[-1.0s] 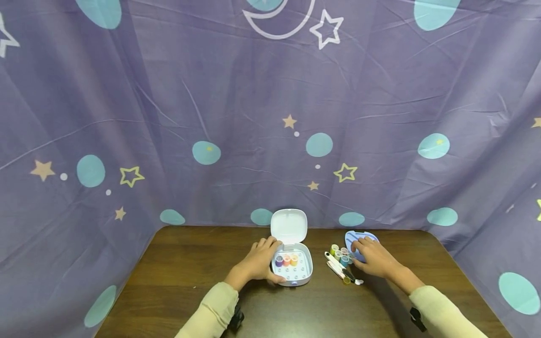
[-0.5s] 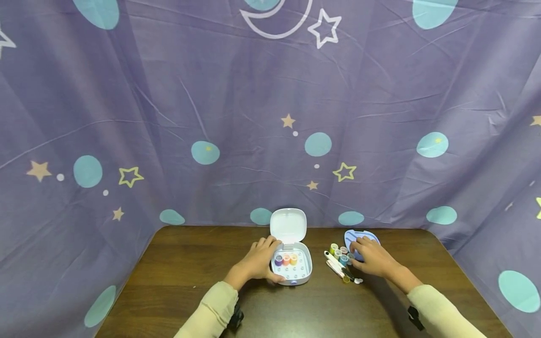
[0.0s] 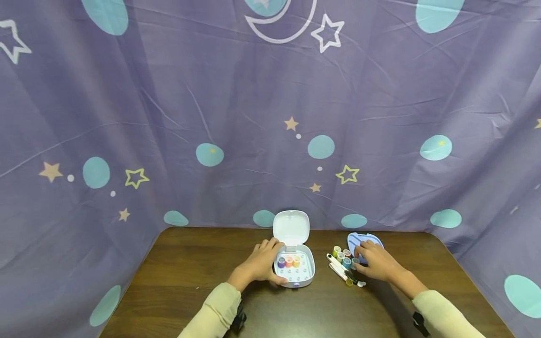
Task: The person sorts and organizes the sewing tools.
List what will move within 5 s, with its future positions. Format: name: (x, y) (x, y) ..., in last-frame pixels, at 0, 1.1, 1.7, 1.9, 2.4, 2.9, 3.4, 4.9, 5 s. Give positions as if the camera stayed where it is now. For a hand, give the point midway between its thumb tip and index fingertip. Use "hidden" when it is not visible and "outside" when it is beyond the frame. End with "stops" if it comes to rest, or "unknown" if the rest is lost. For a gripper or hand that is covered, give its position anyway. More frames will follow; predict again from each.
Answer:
mint green thread spool: (356, 261) (318, 249) (309, 254) (307, 255) (305, 256) stops
right hand: (349, 262) (313, 248) (302, 252) (301, 254) (298, 252) (299, 254) (297, 256) (298, 256) (301, 253)

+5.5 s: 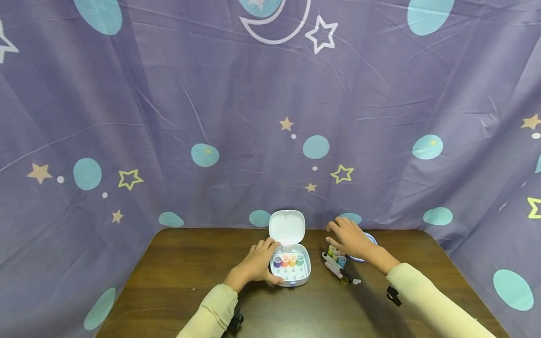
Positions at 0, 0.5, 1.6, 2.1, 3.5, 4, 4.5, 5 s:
dark orange thread spool: hidden (342, 252) (342, 252) (343, 252) (339, 245) (319, 249) (295, 253) (285, 261)
right hand: (321, 236) (338, 246) (337, 251) (335, 251) (335, 245) (316, 248) (291, 251) (280, 259)

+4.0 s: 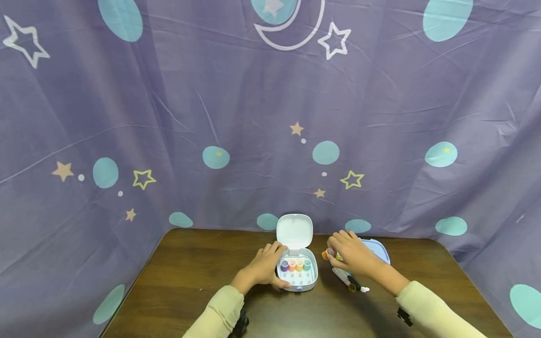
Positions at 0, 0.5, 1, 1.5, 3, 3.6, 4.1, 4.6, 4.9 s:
dark orange thread spool: (327, 254) (303, 258) (293, 265) (287, 272) (287, 273) stops
right hand: (325, 253) (299, 255) (287, 263) (280, 268) (279, 272) stops

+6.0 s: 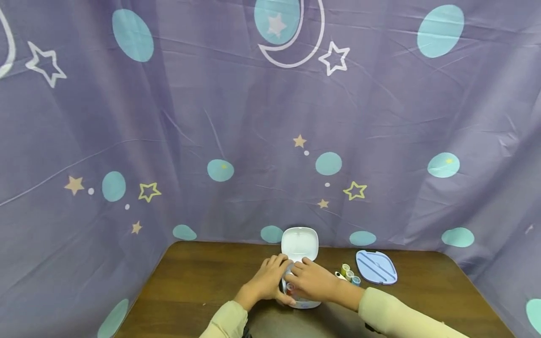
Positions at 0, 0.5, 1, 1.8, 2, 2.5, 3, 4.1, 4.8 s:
right hand: (283, 285) (296, 257) (327, 244) (350, 276) stops

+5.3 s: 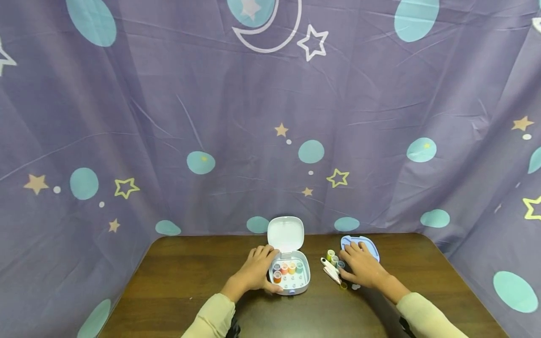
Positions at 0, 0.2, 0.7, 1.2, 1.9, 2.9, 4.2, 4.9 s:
blue thread spool: (341, 265) (341, 265) (341, 265) (341, 265) (342, 265) (341, 262) (291, 267) (289, 271)
right hand: (334, 265) (334, 264) (335, 264) (335, 264) (335, 264) (335, 262) (284, 269) (282, 273)

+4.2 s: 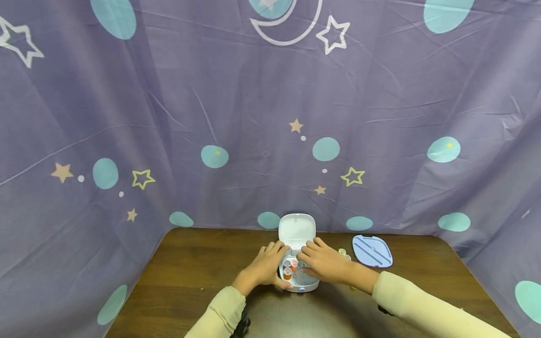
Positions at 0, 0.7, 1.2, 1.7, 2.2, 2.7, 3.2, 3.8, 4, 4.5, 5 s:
blue thread spool: (302, 265) (299, 269) (298, 270) (295, 269) (295, 270) (295, 271) stops

